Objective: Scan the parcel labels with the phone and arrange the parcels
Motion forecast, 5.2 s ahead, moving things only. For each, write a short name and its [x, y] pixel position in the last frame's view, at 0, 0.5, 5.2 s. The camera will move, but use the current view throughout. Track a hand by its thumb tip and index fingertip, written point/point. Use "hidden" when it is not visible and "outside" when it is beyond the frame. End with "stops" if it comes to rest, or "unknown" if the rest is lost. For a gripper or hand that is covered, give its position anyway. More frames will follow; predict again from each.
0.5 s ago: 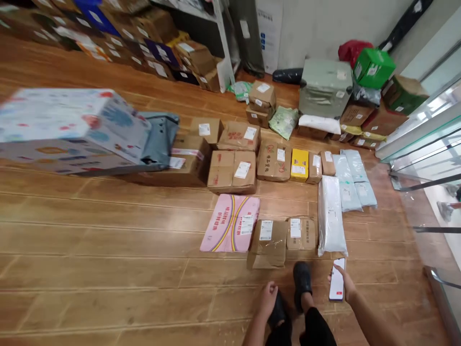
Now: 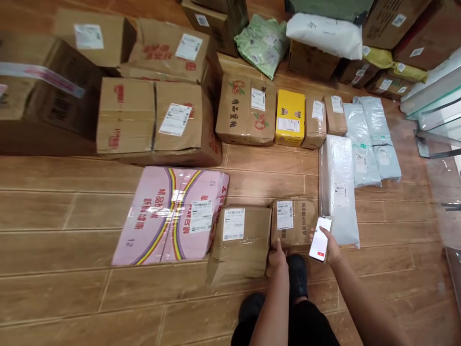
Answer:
plain taped cardboard box with white label: [240, 242] [240, 242] outside
left hand: [282, 240]/[283, 242] [283, 233]/[278, 232] unknown

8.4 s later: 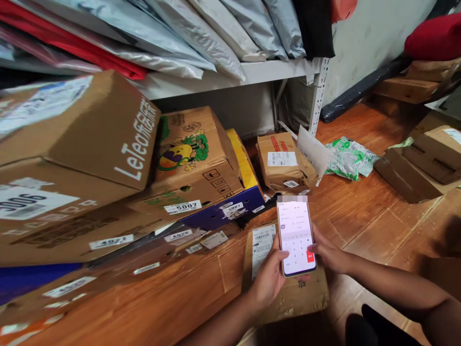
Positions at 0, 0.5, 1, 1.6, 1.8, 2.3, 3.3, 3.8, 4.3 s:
smartphone: [296, 235] [296, 236] [298, 239] [296, 241] [296, 241] [296, 241] [306, 248] [325, 241] [283, 295]
small cardboard box with printed Chinese text: [286, 280] [286, 280] [286, 280] [286, 280] [286, 280] [286, 280] [286, 280] [280, 267] hidden
left hand: [289, 250]/[289, 227] [285, 257]/[289, 225] [289, 262]/[293, 230] [286, 262]/[289, 231] [289, 255]/[288, 230] [283, 263]/[287, 232] [292, 262]/[298, 242] [252, 280]/[264, 286] unknown
right hand: [305, 252]/[292, 222] [301, 242]/[293, 227] [296, 241]/[292, 231] [303, 264]/[292, 229] [303, 263]/[292, 228] [300, 244]/[292, 235] [311, 221]/[296, 235] [343, 220]/[316, 230] [302, 270]/[270, 278]

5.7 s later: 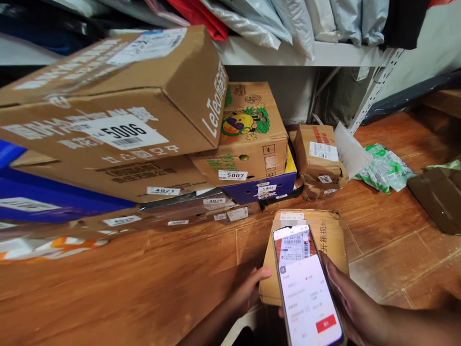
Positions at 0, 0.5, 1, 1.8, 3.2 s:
smartphone: [306, 286] [310, 263] [348, 261] [333, 242] [300, 266]
small cardboard box with printed Chinese text: [304, 256] [240, 263] [206, 272] [202, 275] [202, 275]
plain taped cardboard box with white label: hidden [325, 237] [325, 237] [307, 256] [305, 257]
left hand: [273, 270]/[282, 268] [207, 295]/[211, 291] [197, 272]/[189, 257] [290, 321]/[279, 290] [276, 312]/[269, 291]
right hand: [325, 265]/[292, 257] [323, 301]/[303, 247] [370, 277]/[340, 240] [339, 245]/[332, 231] [307, 278]/[298, 253]

